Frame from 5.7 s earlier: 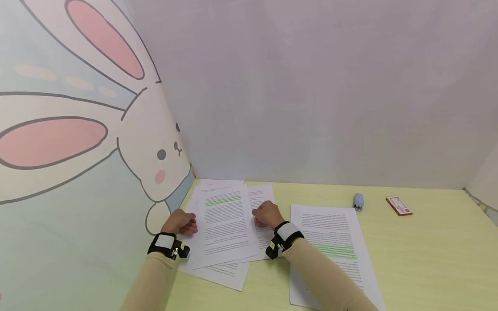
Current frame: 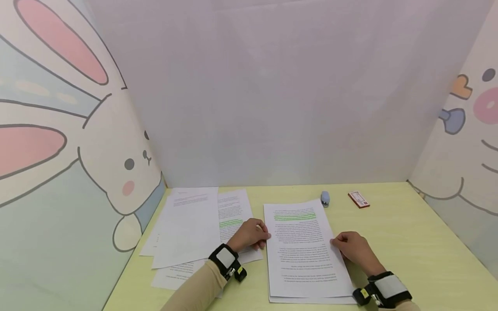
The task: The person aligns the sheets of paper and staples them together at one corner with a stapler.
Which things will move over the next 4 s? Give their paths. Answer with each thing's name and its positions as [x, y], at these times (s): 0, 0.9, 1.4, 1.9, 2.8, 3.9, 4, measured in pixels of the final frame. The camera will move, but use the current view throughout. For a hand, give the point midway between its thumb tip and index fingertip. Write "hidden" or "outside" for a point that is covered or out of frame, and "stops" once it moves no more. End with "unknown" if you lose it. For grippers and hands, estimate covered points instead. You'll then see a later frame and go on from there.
left hand: [272, 235] [273, 237] [273, 237] [268, 231] [268, 232] [260, 223] [252, 217]

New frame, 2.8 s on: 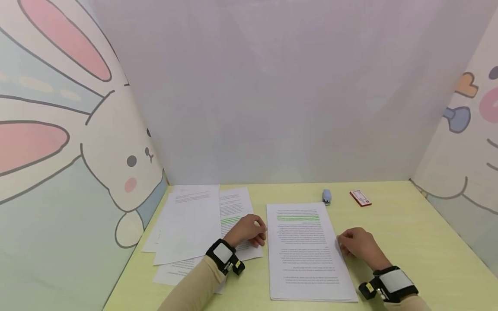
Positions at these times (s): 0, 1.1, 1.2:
left hand: [269, 230] [261, 220] [253, 215]

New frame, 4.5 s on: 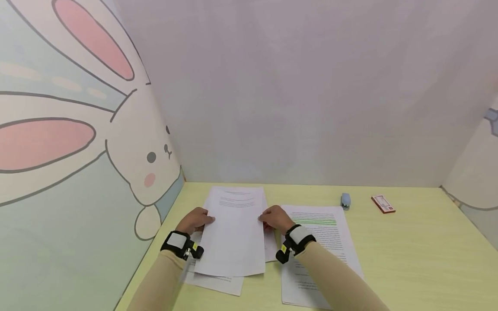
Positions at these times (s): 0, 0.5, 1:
mostly blank sheet with a few lines of text: [235, 229] [234, 223] [246, 209]
left hand: [216, 218] [215, 210] [224, 194]
right hand: [262, 220] [265, 214] [279, 200]

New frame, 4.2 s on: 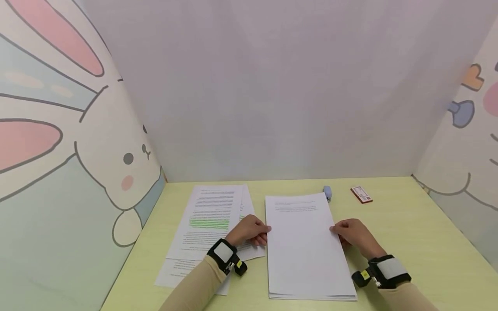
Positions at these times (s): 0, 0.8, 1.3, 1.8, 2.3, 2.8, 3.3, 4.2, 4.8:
left hand: [272, 232] [273, 236] [273, 235] [272, 236] [272, 235] [268, 229] [270, 228] [262, 224] [214, 198]
right hand: [334, 230] [336, 233] [335, 232] [335, 233] [336, 233] [341, 226] [339, 223] [341, 220] [327, 207]

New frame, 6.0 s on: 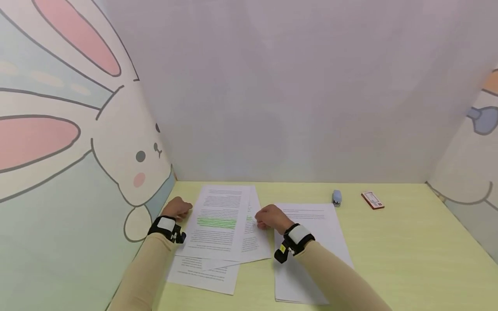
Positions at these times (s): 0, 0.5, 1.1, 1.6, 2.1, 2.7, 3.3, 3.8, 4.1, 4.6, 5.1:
printed sheet with green highlight across the middle: [217, 222] [225, 223] [227, 224] [233, 227] [233, 220] [240, 204] [259, 196] [284, 201] [295, 204] [304, 219] [311, 233]
left hand: [191, 210] [200, 211] [204, 214] [212, 214] [215, 208] [217, 194] [234, 187] [257, 192] [266, 195] [275, 208] [283, 223]
right hand: [259, 217] [259, 216] [259, 217] [256, 217] [257, 210] [266, 197] [287, 187] [313, 191] [323, 195] [332, 210] [338, 227]

